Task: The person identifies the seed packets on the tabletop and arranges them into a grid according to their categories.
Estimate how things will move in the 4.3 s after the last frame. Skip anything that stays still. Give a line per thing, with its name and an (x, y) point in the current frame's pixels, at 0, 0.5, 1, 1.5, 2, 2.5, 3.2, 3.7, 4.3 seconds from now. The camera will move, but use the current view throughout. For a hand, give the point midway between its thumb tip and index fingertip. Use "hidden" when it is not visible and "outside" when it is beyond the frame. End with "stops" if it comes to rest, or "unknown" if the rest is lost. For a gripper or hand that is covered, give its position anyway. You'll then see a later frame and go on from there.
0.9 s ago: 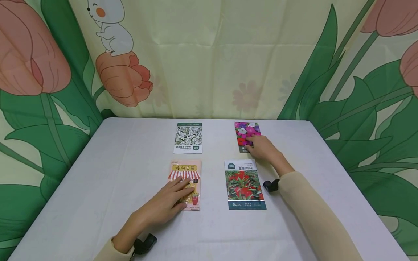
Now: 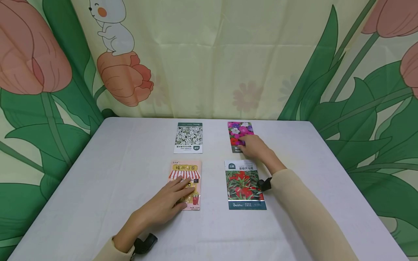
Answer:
right hand: (240, 143) (236, 143) (234, 143) (233, 143) (233, 142) (233, 143) (233, 142) (239, 138) (257, 140)

